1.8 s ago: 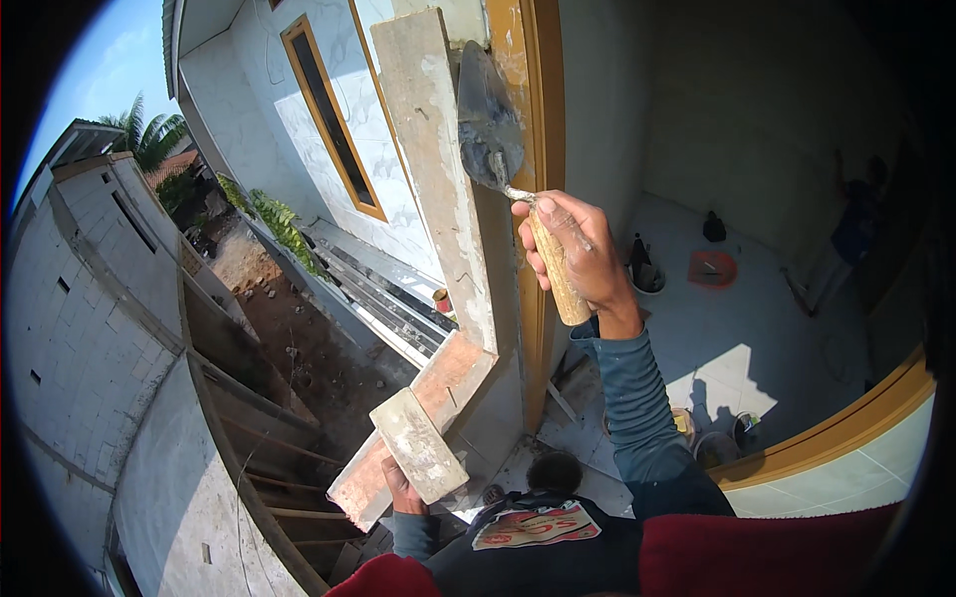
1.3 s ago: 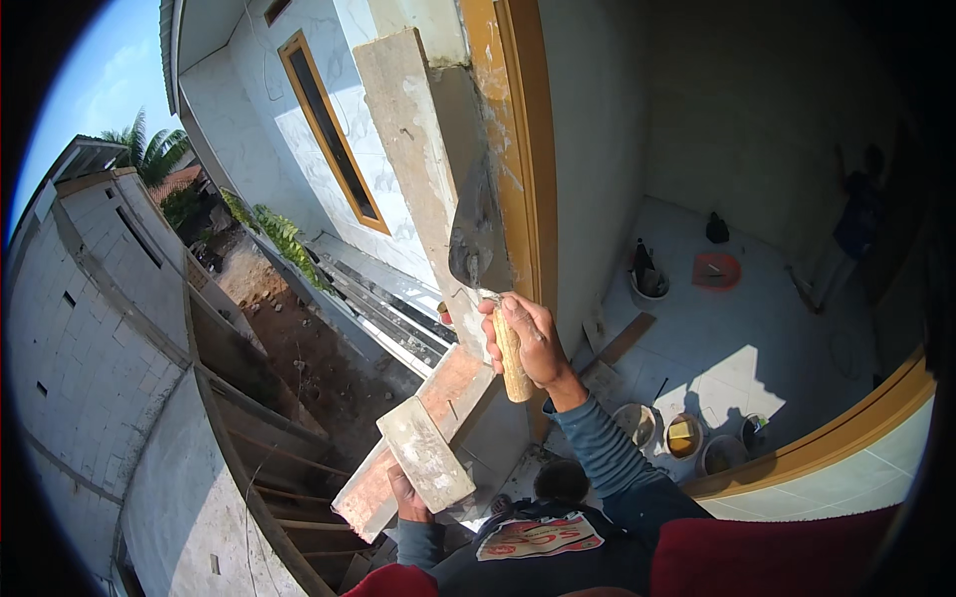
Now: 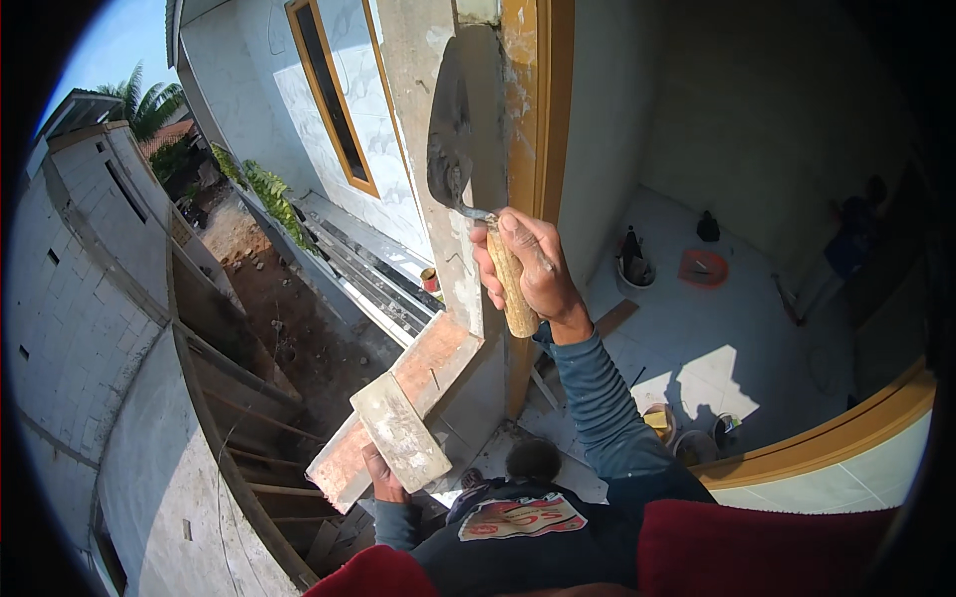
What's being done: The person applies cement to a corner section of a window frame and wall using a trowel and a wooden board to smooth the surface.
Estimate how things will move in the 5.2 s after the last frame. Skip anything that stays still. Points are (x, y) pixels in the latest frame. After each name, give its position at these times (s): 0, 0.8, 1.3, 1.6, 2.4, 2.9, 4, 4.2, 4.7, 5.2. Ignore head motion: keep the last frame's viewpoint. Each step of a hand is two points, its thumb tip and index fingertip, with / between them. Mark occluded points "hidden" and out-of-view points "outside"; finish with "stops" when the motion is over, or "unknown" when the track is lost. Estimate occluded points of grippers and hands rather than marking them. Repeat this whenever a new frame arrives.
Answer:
steel trowel with wooden handle: (469, 212) (488, 264) (470, 279) (460, 326) (482, 404) (472, 398) (463, 264) (440, 245) (483, 316) (467, 333)
rectangular wooden plastering float: (400, 433) (392, 436) (388, 443) (386, 440) (391, 442) (384, 449) (386, 466) (402, 479) (390, 448) (387, 446)
left hand: (377, 441)/(392, 413) (370, 443)/(387, 408) (368, 446)/(382, 414) (368, 445)/(384, 411) (375, 445)/(386, 413) (369, 451)/(377, 419) (342, 454)/(365, 428) (358, 447)/(380, 413) (367, 457)/(383, 421) (364, 455)/(378, 419)
right hand: (517, 215)/(487, 242) (525, 276)/(495, 295) (498, 286)/(473, 309) (484, 337)/(463, 354) (504, 402)/(488, 419) (488, 399)/(474, 412) (483, 253)/(447, 276) (477, 246)/(433, 284) (511, 314)/(498, 340) (489, 333)/(482, 357)

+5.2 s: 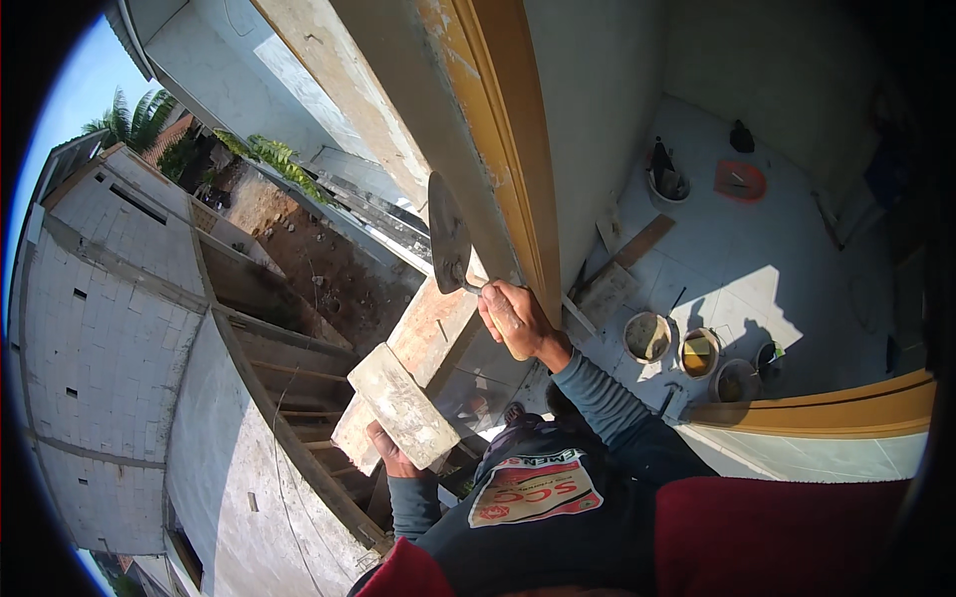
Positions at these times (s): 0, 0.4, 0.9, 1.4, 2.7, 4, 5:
steel trowel with wooden handle: (465, 284) (472, 241) (489, 306) (467, 231) (439, 123) (483, 318) (503, 354)
rectangular wooden plastering float: (403, 404) (408, 402) (409, 400) (392, 410) (413, 404) (398, 424) (400, 426)
left hand: (380, 418)/(393, 378) (384, 413)/(399, 375) (385, 411)/(400, 373) (373, 422)/(381, 382) (389, 416)/(402, 381) (379, 435)/(387, 392) (384, 439)/(388, 393)
right hand: (488, 282)/(487, 307) (492, 244)/(491, 271) (508, 303)/(498, 328) (494, 235)/(492, 264) (467, 110)/(470, 162) (497, 318)/(489, 340) (510, 349)/(504, 368)

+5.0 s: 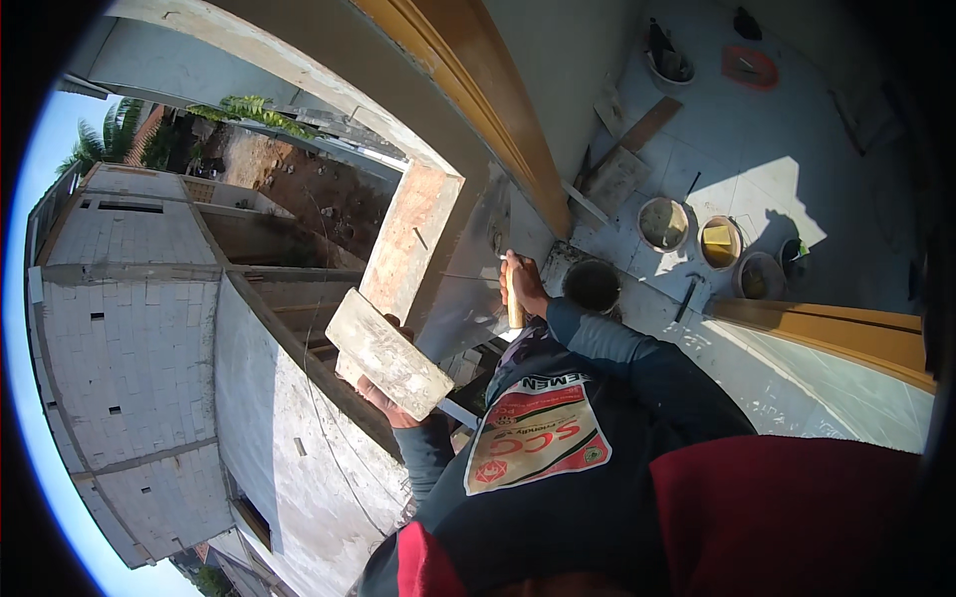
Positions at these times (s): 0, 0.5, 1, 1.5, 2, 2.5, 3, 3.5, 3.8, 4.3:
steel trowel with wooden handle: (500, 255) (488, 249) (520, 249) (515, 233) (497, 286) (505, 263) (515, 249) (516, 328) (527, 261) (495, 245)
rectangular wooden plastering float: (388, 354) (388, 363) (407, 368) (484, 451) (496, 439) (502, 436) (492, 438) (475, 433) (466, 419) (458, 423)
left hand: (371, 371)/(373, 320) (367, 381)/(372, 328) (389, 382)/(391, 334) (472, 463)/(461, 428) (481, 455)/(472, 414) (488, 453)/(482, 417) (475, 454)/(469, 416) (464, 446)/(453, 406) (454, 436)/(444, 394) (439, 442)/(438, 396)
right hand: (507, 249)/(504, 270) (501, 242)/(498, 267) (535, 245)/(531, 264) (527, 228)/(534, 242) (517, 281)/(518, 283) (523, 269)/(527, 268) (531, 257)/(532, 258) (531, 319)/(536, 327) (537, 268)/(535, 277) (504, 248)/(508, 261)

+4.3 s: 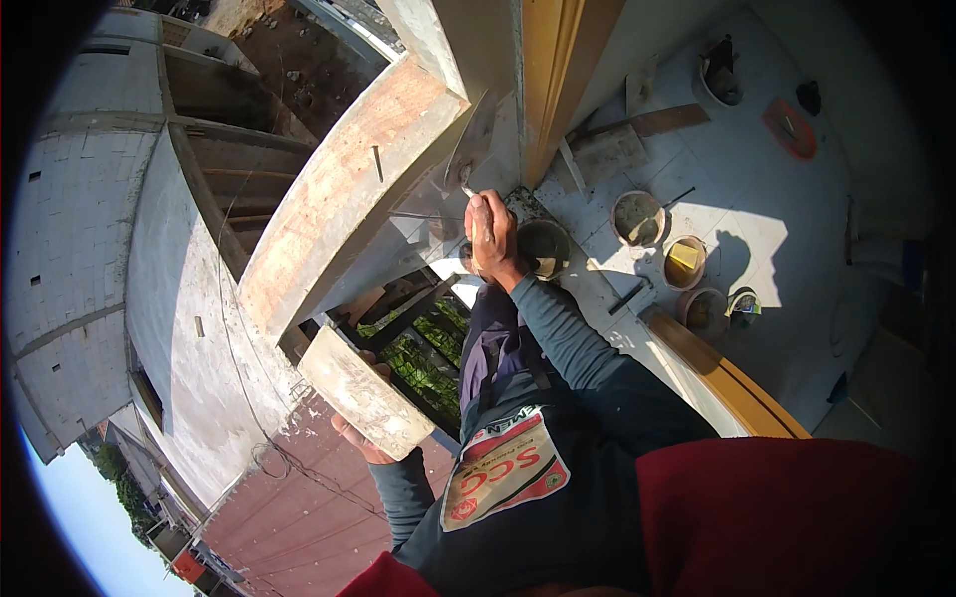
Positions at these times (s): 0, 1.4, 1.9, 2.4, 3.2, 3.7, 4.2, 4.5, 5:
steel trowel with wooden handle: (466, 188) (411, 170) (468, 225) (532, 183) (479, 231) (487, 174) (389, 262) (454, 201) (399, 277)
rectangular wooden plastering float: (366, 391) (345, 380) (336, 376) (360, 360) (337, 386) (342, 397) (326, 406) stops
left hand: (342, 411)/(349, 350) (330, 392)/(335, 339) (321, 390)/(322, 333) (336, 374)/(344, 331) (322, 403)/(322, 364) (330, 415)/(324, 376) (316, 423)/(307, 378) (315, 420)/(306, 376) (310, 419)/(304, 367)
right hand: (476, 197)/(474, 211) (421, 176)/(407, 204) (486, 239)/(480, 258) (552, 175)/(566, 200) (496, 264)/(507, 248) (502, 203)/(505, 179) (405, 288)/(412, 270) (462, 233)/(470, 218) (414, 296)/(420, 275)

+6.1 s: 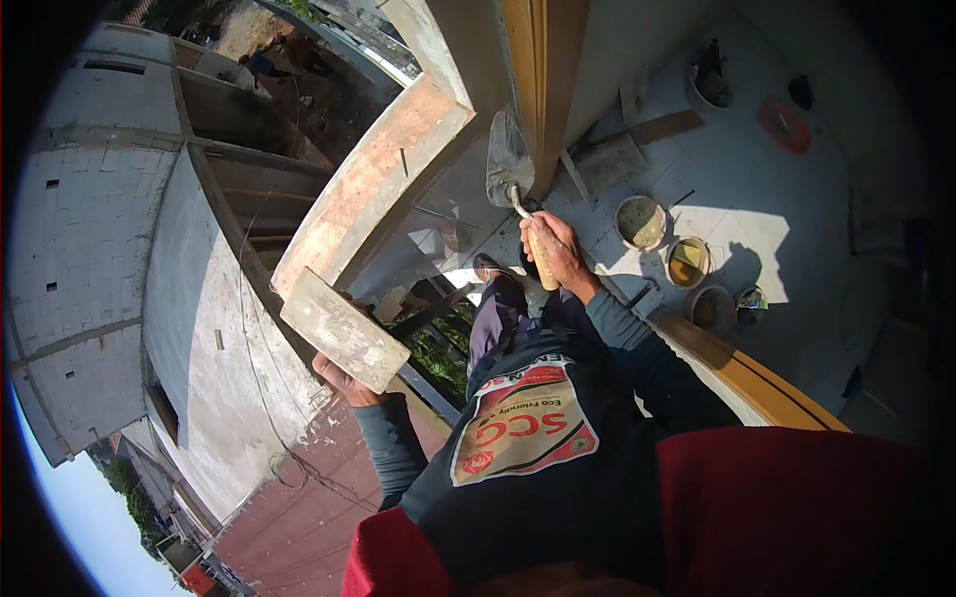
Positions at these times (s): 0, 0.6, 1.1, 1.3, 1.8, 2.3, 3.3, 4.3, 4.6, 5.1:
steel trowel with wooden handle: (515, 201) (471, 175) (455, 214) (460, 202) (515, 218) (543, 210) (574, 174) (447, 217) (463, 177) (406, 165)
rectangular wooden plastering float: (345, 330) (327, 292) (331, 274) (334, 277) (335, 291) (354, 275) (356, 278) (340, 301) stops
left hand: (334, 346)/(331, 295) (312, 304)/(318, 256) (314, 287)/(327, 236) (311, 292)/(329, 232) (310, 302)/(322, 251) (332, 290)/(341, 243) (337, 292)/(346, 243) (321, 313)/(332, 264) stops
right hand: (536, 218)/(525, 229) (491, 179)/(474, 193) (471, 213)/(459, 230) (481, 203)/(462, 221) (527, 232)/(516, 243) (553, 238)/(563, 242) (560, 211)/(573, 200) (467, 222)/(453, 237) (486, 185)/(466, 199) (454, 174)/(422, 198)

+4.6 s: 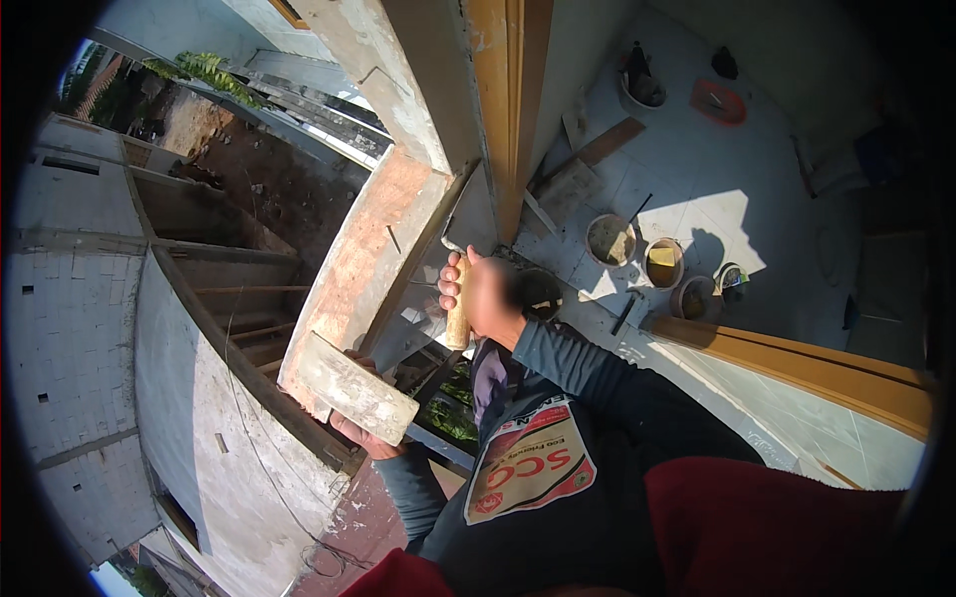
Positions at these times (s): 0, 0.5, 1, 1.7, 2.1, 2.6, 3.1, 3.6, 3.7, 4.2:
steel trowel with wooden handle: (448, 243) (403, 245) (449, 229) (456, 258) (414, 247) (422, 226) (473, 262) (441, 188) (446, 190) (458, 246)
rectangular wooden plastering float: (356, 388) (358, 392) (356, 398) (360, 394) (362, 401) (364, 401) (368, 398) (368, 397) (370, 398) (375, 411)
left hand: (341, 404)/(338, 353) (346, 400)/(338, 355) (349, 411)/(337, 361) (348, 406)/(341, 360) (353, 411)/(344, 365) (354, 410)/(345, 365) (358, 409)/(347, 364) (360, 410)/(350, 363) (360, 411)/(349, 364) (367, 422)/(357, 378)
right hand: (472, 246)/(456, 265) (452, 246)/(425, 275) (475, 230)/(460, 249) (482, 254)/(466, 278) (435, 250)/(418, 272) (444, 223)/(426, 248) (490, 257)/(480, 279) (459, 199)/(454, 222) (462, 201)/(457, 223) (468, 247)/(463, 264)

